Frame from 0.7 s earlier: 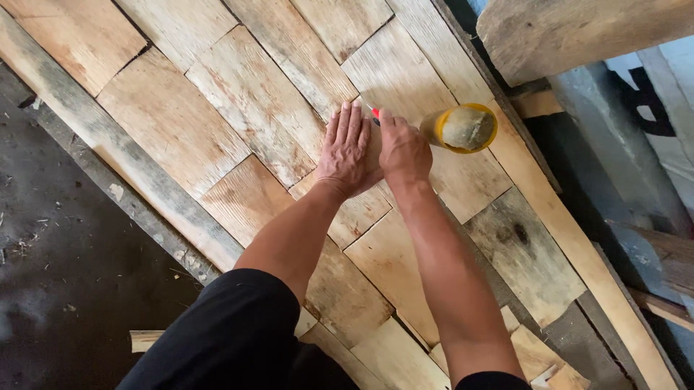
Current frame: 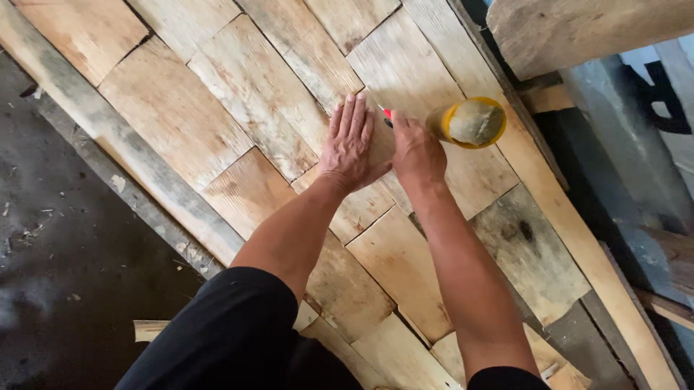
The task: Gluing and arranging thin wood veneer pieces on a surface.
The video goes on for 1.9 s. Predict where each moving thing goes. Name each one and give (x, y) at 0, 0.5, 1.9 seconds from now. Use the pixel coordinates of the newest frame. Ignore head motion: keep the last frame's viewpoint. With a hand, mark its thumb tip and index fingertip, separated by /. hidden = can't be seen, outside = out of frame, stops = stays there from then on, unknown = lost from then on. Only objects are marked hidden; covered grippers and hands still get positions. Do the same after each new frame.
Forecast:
red utility knife: (388, 116) (400, 136) (427, 169)
left hand: (394, 166)/(369, 108) (396, 176)/(374, 116) (400, 178)/(398, 125)
right hand: (398, 144)/(397, 116) (416, 159)/(407, 132) (446, 192)/(437, 165)

